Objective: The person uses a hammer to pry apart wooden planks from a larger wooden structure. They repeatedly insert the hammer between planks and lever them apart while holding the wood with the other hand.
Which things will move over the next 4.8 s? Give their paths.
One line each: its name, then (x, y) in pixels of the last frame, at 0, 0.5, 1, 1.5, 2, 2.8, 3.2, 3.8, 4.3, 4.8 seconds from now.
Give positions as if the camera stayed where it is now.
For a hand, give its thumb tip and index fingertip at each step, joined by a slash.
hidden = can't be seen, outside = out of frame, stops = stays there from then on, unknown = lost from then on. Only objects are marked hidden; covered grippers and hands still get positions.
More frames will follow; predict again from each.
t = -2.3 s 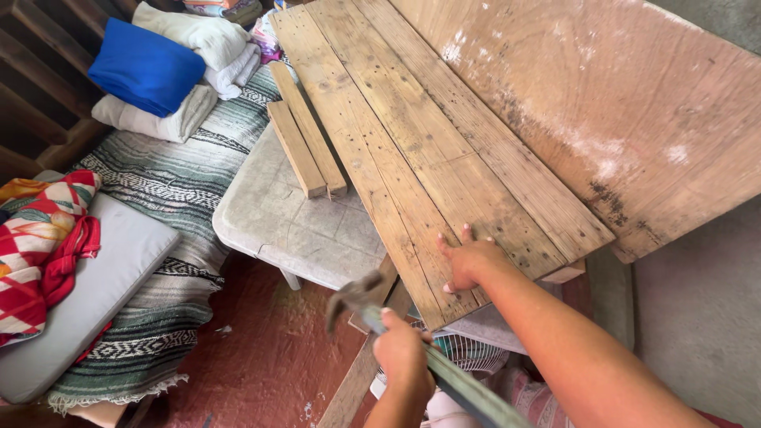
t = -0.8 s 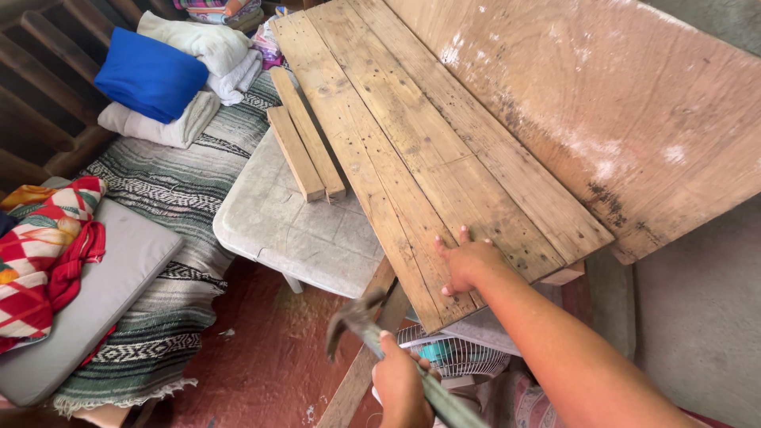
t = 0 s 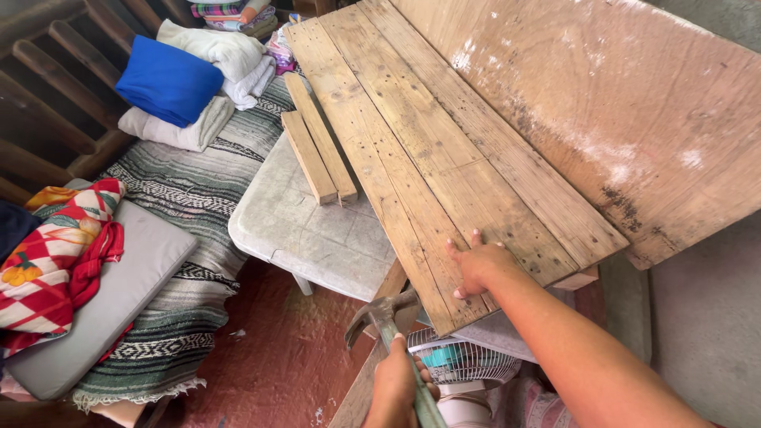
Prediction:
claw hammer with long green metal handle: (405, 361) (390, 372) (391, 363) (410, 352) (407, 359) (396, 378) (403, 366) (399, 364) (363, 326) (378, 294)
left hand: (396, 334)/(416, 357) (394, 359)/(427, 379) (399, 350)/(429, 371) (406, 339)/(432, 365) (403, 344)/(425, 371) (405, 367)/(431, 395) (413, 365)/(439, 394) (406, 363)/(429, 394) (365, 314)/(384, 338) (349, 251)/(371, 269)
right hand: (457, 299)/(447, 239) (454, 298)/(444, 239) (456, 298)/(446, 239) (458, 298)/(448, 238) (457, 299)/(448, 238) (458, 297)/(447, 236) (457, 297)/(447, 236) (458, 299)/(448, 239) (465, 297)/(453, 238) (460, 278)/(476, 261)

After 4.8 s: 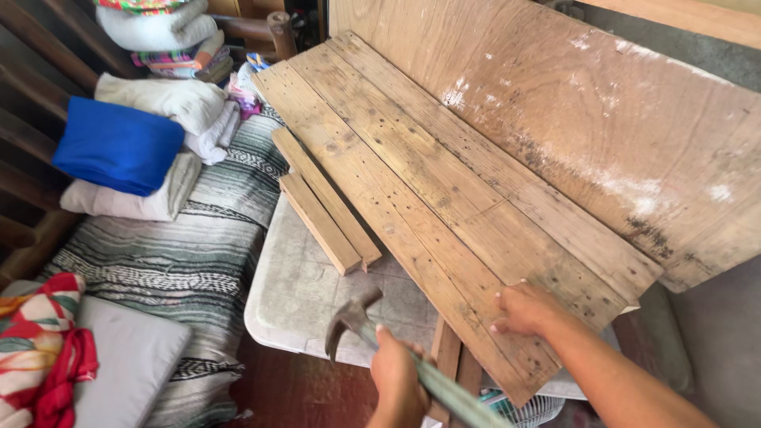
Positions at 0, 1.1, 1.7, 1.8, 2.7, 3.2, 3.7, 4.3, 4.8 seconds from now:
claw hammer with long green metal handle: (421, 371) (428, 369) (433, 345) (443, 346) (389, 321) (359, 286) (385, 258) (400, 248) (401, 262)
longer wooden block: (327, 195) (327, 195) (327, 195) (327, 195) (327, 195) (327, 195) (327, 195) (328, 194) (309, 246)
shorter wooden block: (319, 222) (319, 222) (319, 222) (319, 222) (319, 222) (319, 222) (319, 222) (326, 228) (299, 276)
left hand: (379, 327)/(407, 343) (389, 299)/(407, 318) (409, 288)/(428, 309) (401, 290)/(425, 310) (387, 288)/(399, 314) (349, 243)/(364, 276) (348, 245)/(345, 250) (363, 219)/(323, 193) (350, 269)/(300, 249)
right hand: (496, 332)/(505, 309) (470, 320)/(495, 301) (470, 321)/(490, 295) (470, 325)/(488, 297) (457, 319)/(494, 301) (370, 266)/(370, 288) (376, 258)/(379, 276) (388, 244)/(401, 271) (392, 260)/(409, 280)

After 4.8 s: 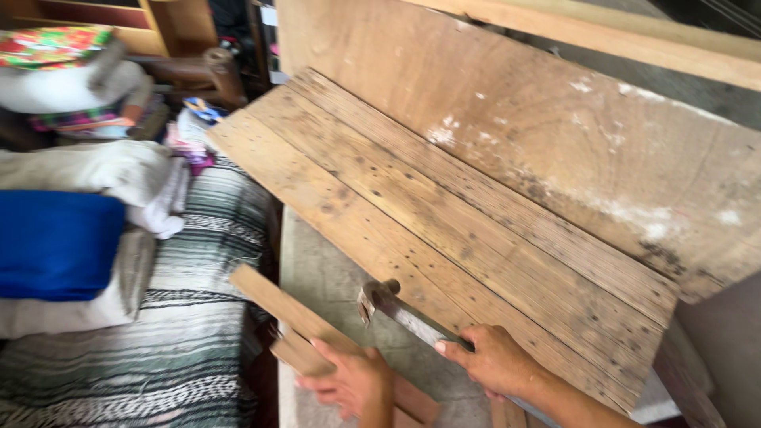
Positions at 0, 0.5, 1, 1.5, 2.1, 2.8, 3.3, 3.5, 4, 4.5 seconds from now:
claw hammer with long green metal handle: (446, 342) (445, 350) (417, 360) (396, 348) (408, 336) (390, 359) (409, 382) (415, 376) (425, 371) (402, 367)
longer wooden block: (329, 340) (355, 372) (334, 353) stops
shorter wooden block: (333, 386) (356, 427) (333, 395) stops
left hand: (374, 351)/(313, 340) (400, 360)/(345, 359) (390, 324)/(409, 345) (378, 316)/(399, 333) (359, 302)/(371, 315) (351, 303)/(367, 313) (353, 312)/(368, 324) (358, 307)/(357, 324) (366, 311)/(376, 325) (353, 310)/(370, 319)
right hand: (438, 345)/(457, 360) (435, 352)/(458, 369) (430, 352)/(425, 348) (456, 349)/(455, 289) (460, 320)/(450, 279) (448, 330)/(450, 287) (447, 322)/(446, 286) (442, 325)/(442, 289) (444, 330)/(443, 287) (446, 332)/(445, 289)

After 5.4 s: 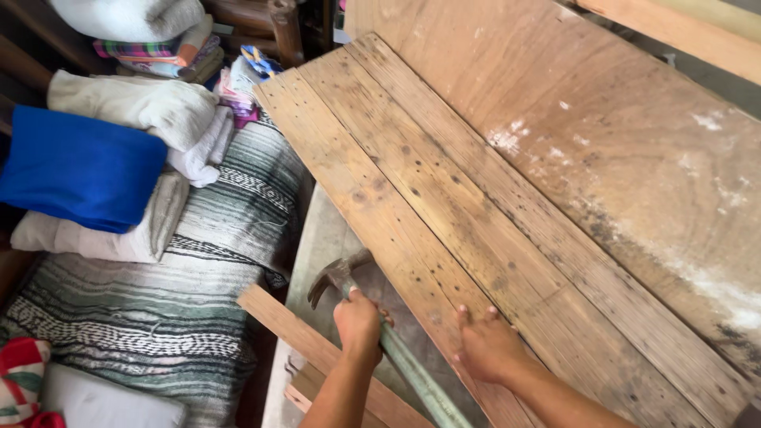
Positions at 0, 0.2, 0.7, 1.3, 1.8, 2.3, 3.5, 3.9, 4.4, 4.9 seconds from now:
claw hammer with long green metal handle: (396, 351) (420, 341) (431, 345) (406, 338) (414, 335) (428, 331) (387, 322) (391, 298) (371, 283) (390, 279)
left hand: (354, 285)/(370, 297) (354, 277)/(374, 290) (354, 269)/(364, 280) (358, 274)/(374, 288) (347, 274)/(367, 286) (347, 276)/(354, 289) (353, 265)/(364, 277) (335, 246)/(339, 262) (327, 231)/(327, 245) (350, 230)/(363, 243)
right hand: (457, 356)/(467, 305) (464, 310)/(471, 290) (460, 297)/(479, 282) (459, 297)/(475, 281) (460, 297)/(476, 279) (460, 297)/(476, 281) (461, 298)/(480, 282) (447, 282)/(475, 235) (453, 284)/(476, 251) (451, 283)/(473, 257)

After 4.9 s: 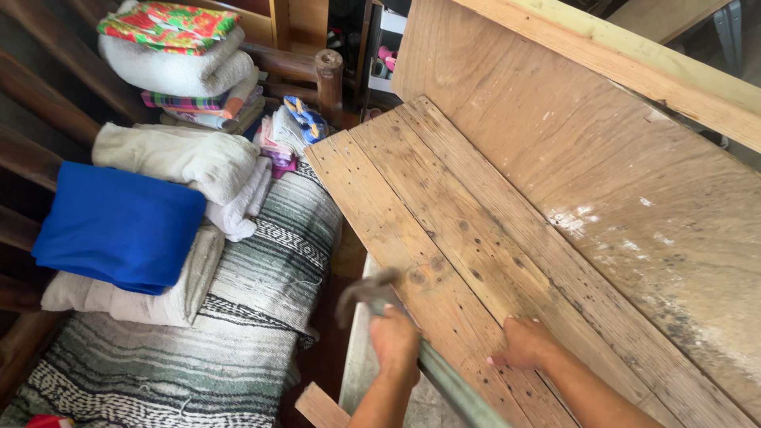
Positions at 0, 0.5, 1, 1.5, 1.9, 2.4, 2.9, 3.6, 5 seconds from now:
claw hammer with long green metal handle: (430, 363) (434, 364) (421, 385) (451, 406) (421, 397) (414, 380) (400, 375) (413, 346) (364, 307)
left hand: (389, 305)/(400, 317) (380, 308)/(385, 318) (370, 313)/(382, 323) (372, 314)/(386, 327) (361, 307)/(374, 322) (369, 302)/(381, 318) (368, 303)/(379, 315) (344, 284)/(353, 295) (333, 255)/(344, 262)
right hand: (492, 365)/(513, 335) (494, 364)/(514, 331) (487, 364)/(507, 348) (459, 334)/(467, 282) (456, 344)/(462, 289) (454, 342)/(461, 291) (456, 341)/(464, 291) (460, 341)/(467, 292) (420, 300)/(429, 250)

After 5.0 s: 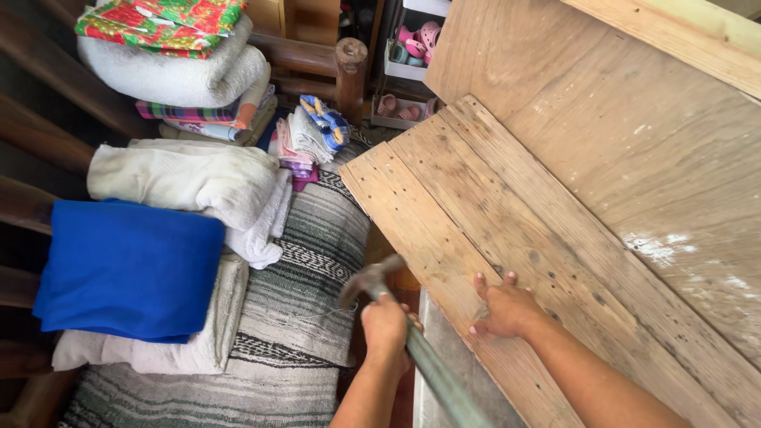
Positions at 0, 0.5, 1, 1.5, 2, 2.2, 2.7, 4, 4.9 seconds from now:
claw hammer with long green metal handle: (421, 352) (417, 358) (418, 360) (399, 311) (400, 297) (398, 295) (405, 291) (401, 279) (393, 264)
left hand: (381, 294)/(393, 300) (381, 293)/(394, 301) (377, 290)/(387, 294) (372, 284)/(380, 284) (336, 275)/(352, 287) (339, 281)/(347, 282) (339, 273)/(357, 282) (337, 255)/(347, 259) (319, 254)/(332, 256)
right hand: (475, 333)/(479, 273) (476, 334)/(478, 274) (458, 316)/(476, 272) (388, 312)/(407, 316) (389, 311)/(409, 306) (388, 306)/(410, 315) (396, 305)/(419, 305) (385, 290)/(411, 299) (376, 273)/(402, 281)

